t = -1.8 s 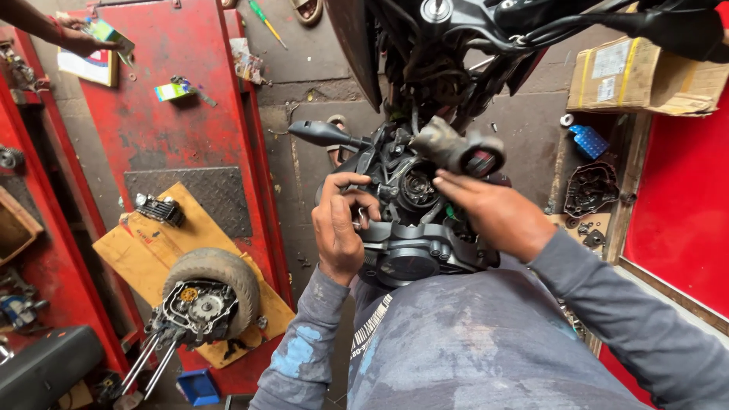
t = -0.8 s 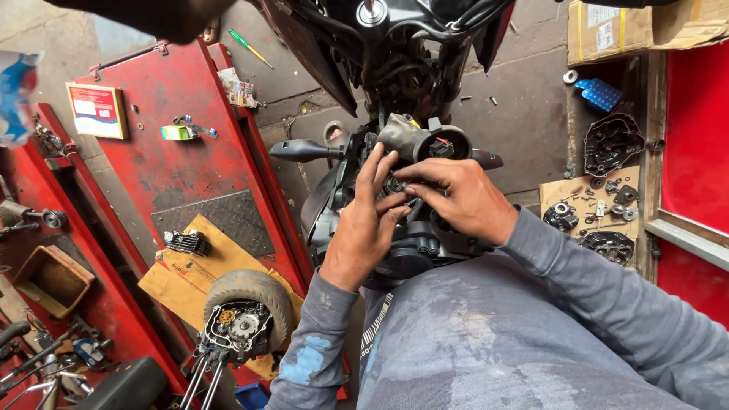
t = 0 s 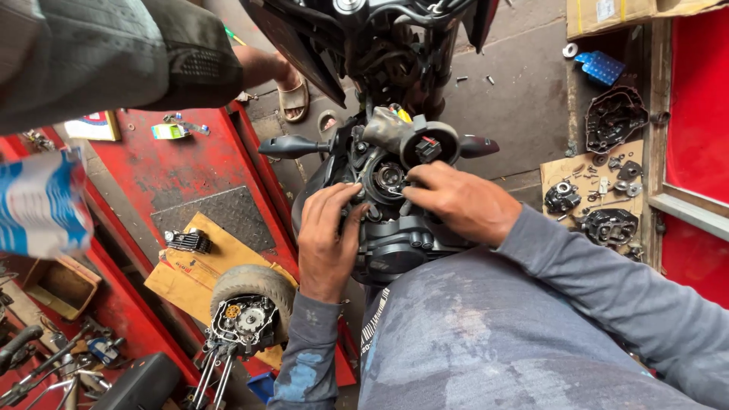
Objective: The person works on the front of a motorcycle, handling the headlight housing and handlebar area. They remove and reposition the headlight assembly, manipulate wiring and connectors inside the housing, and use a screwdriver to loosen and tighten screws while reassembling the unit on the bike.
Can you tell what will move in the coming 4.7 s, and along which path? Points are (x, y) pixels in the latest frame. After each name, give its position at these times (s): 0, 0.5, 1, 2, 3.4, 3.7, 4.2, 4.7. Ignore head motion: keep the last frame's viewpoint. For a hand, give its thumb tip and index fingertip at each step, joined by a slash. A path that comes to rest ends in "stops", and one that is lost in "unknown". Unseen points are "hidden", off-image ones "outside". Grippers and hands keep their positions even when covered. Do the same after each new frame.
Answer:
black motorcycle headlight assembly: (393, 214) (394, 204) (396, 201) (393, 210) (372, 218) (372, 219) (371, 224) (377, 222)
left hand: (365, 206)/(354, 184) (384, 205)/(371, 186) (388, 200)/(381, 190) (392, 196)/(384, 186) (340, 201)/(336, 183) stops
right hand: (429, 205)/(407, 190) (419, 206)/(405, 187) (410, 210)/(400, 189) (397, 210)/(394, 187) (387, 203)/(388, 194) (389, 202)/(389, 189) (404, 201)/(392, 184) (411, 199)/(388, 183)

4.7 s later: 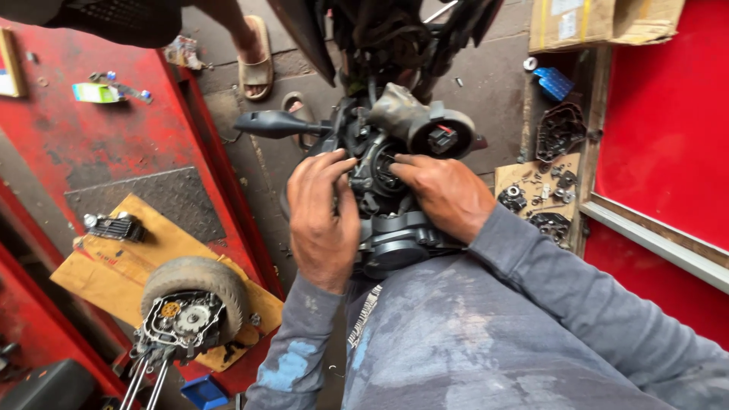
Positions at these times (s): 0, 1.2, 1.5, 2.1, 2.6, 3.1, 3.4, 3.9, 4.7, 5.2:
black motorcycle headlight assembly: (385, 203) (380, 208) (377, 206) (377, 215) (378, 202) (367, 210) (373, 204) (376, 200) (368, 198) (384, 208)
left hand: (347, 181)/(349, 160) (338, 184)/(338, 163) (337, 183)/(336, 162) (364, 178)/(363, 158) (372, 128)/(367, 117) (370, 131)/(367, 114) (368, 134)/(368, 120) (366, 135)/(363, 128) (341, 142)/(340, 133) (378, 185)/(373, 169)
right hand: (417, 182)/(393, 164) (405, 173)/(385, 159) (393, 166)/(392, 157) (393, 167)/(396, 156) (403, 170)/(400, 157) (419, 181)/(382, 157) (414, 182)/(397, 158) (397, 166)/(406, 171) (402, 164)/(403, 159) (420, 203)/(425, 190)

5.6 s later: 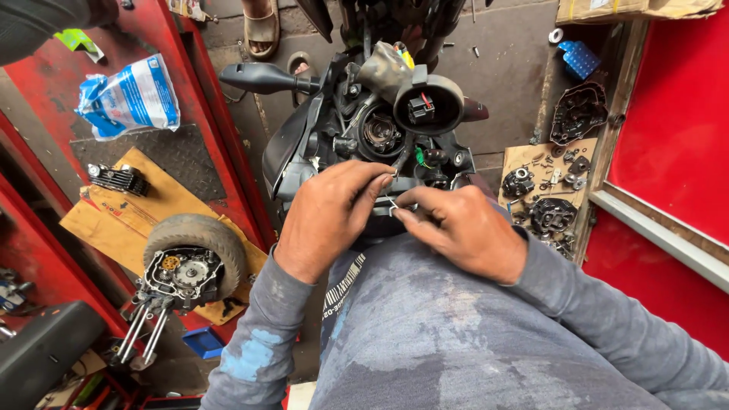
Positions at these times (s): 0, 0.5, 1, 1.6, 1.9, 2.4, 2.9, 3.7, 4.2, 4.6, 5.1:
black motorcycle headlight assembly: (374, 159) (381, 182) (381, 184) (374, 190) (377, 187) (366, 191) (376, 184) (379, 182) (386, 180) (387, 177) (387, 171)
small metal wire spring clip: (393, 205) (400, 150) (405, 140) hidden hidden hidden hidden hidden hidden hidden hidden
left hand: (389, 183)/(389, 171) (386, 131)/(380, 129) (384, 129)/(380, 135) (383, 126)/(378, 132) (381, 128)/(376, 131) (355, 120)/(357, 109) (375, 162)/(366, 137) (366, 139)/(361, 139) (376, 145)/(367, 136) (370, 134)/(361, 127) (376, 134)/(367, 124)
right hand: (401, 220)/(401, 207) (406, 158)/(410, 154) (420, 137)/(415, 145) (402, 166)/(398, 150) (401, 165)/(395, 151) (392, 152)/(389, 143) (385, 141)/(383, 134) (409, 155)/(403, 138) (420, 158)/(394, 132) (433, 179)/(402, 146) (425, 165)/(389, 130)

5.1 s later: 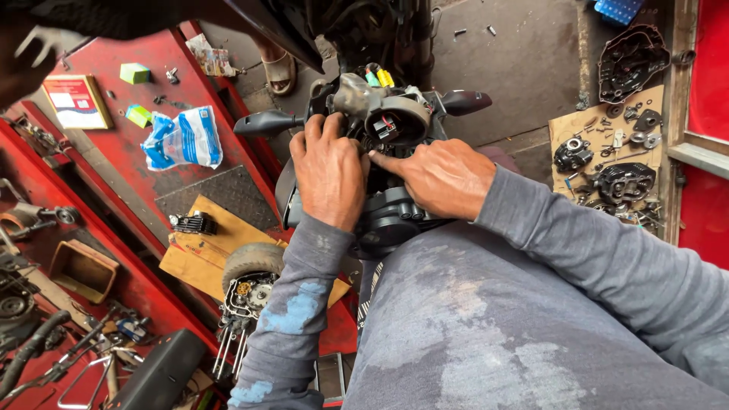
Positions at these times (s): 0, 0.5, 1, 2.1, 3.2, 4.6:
black motorcycle headlight assembly: (378, 191) (376, 192) (380, 193) (373, 186) (368, 207) (350, 214)
left hand: (364, 157)/(355, 149) (364, 160)/(354, 148) (363, 155)/(348, 146) (355, 148)/(356, 149) (341, 172)/(337, 169) (260, 200)/(265, 194)
right hand: (416, 179)/(376, 151) (416, 180)/(374, 159) (411, 180)/(377, 155) (411, 176)/(367, 148) (426, 209)/(376, 171) (409, 237)/(398, 188)

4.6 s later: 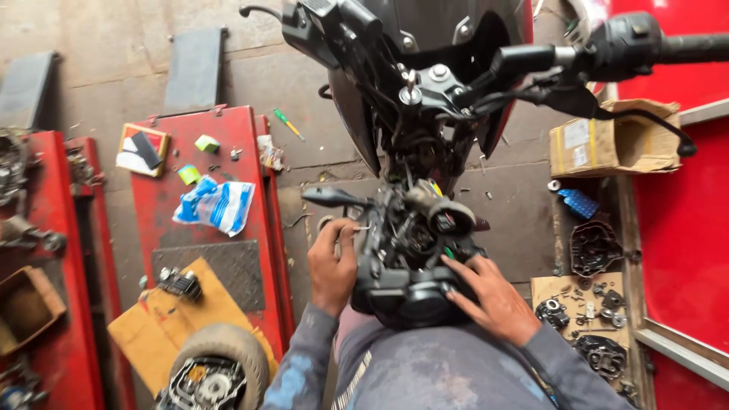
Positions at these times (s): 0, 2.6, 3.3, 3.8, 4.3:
black motorcycle headlight assembly: (410, 262) hidden hidden (423, 283) (446, 246)
green-handled screwdriver with yellow shaft: (287, 123) outside (239, 199) (187, 276) (361, 211)
left hand: (352, 229)/(353, 228) outside (237, 236)/(243, 238) (210, 322)/(217, 318) (341, 281)/(339, 275)
right hand: (450, 297)/(447, 255) (495, 267)/(510, 256) (496, 242)/(517, 223) (480, 278)/(510, 255) (478, 278)/(514, 236)

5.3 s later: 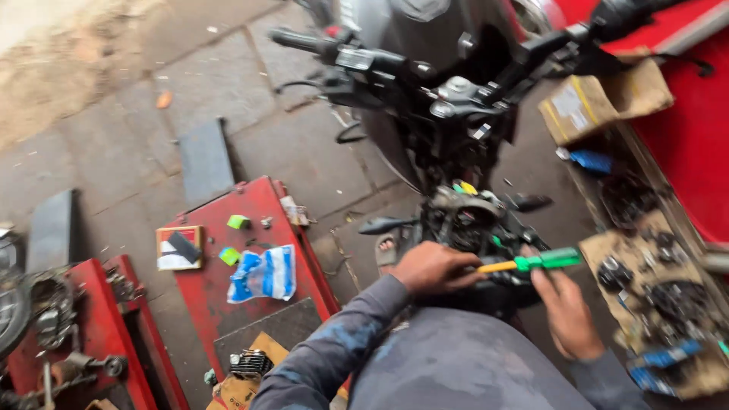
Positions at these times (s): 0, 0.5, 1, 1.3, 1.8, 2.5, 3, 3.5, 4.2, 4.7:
black motorcycle headlight assembly: (467, 251) (476, 242) (527, 248) (486, 258) (475, 277) (454, 273) stops
round rubber dust cover with wiring connector: (472, 216) (472, 216) (472, 216) (472, 216) (483, 228) (482, 206) (476, 203) stops
green-handled screwdriver with yellow shaft: (519, 264) (479, 246) (530, 239) (506, 258) (549, 268) (496, 262) (513, 248) (511, 244) (497, 231) (495, 239)
left hand: (478, 280)/(474, 268) (453, 271)/(446, 265) (505, 262)/(498, 255) (486, 273)/(480, 269) (486, 261)/(485, 232) (485, 207)/(479, 189) (478, 209)/(473, 183) (481, 215)/(471, 186) (478, 214)/(467, 189) (477, 215)/(467, 190)
right hand: (536, 272)/(526, 251) (476, 264)/(461, 253) (566, 273)/(552, 257) (624, 289)/(628, 256) (552, 264)/(553, 259) (480, 253)/(487, 250) (508, 242)/(514, 241) (507, 236)/(512, 236) (507, 230)/(513, 219) (547, 211)/(529, 243)

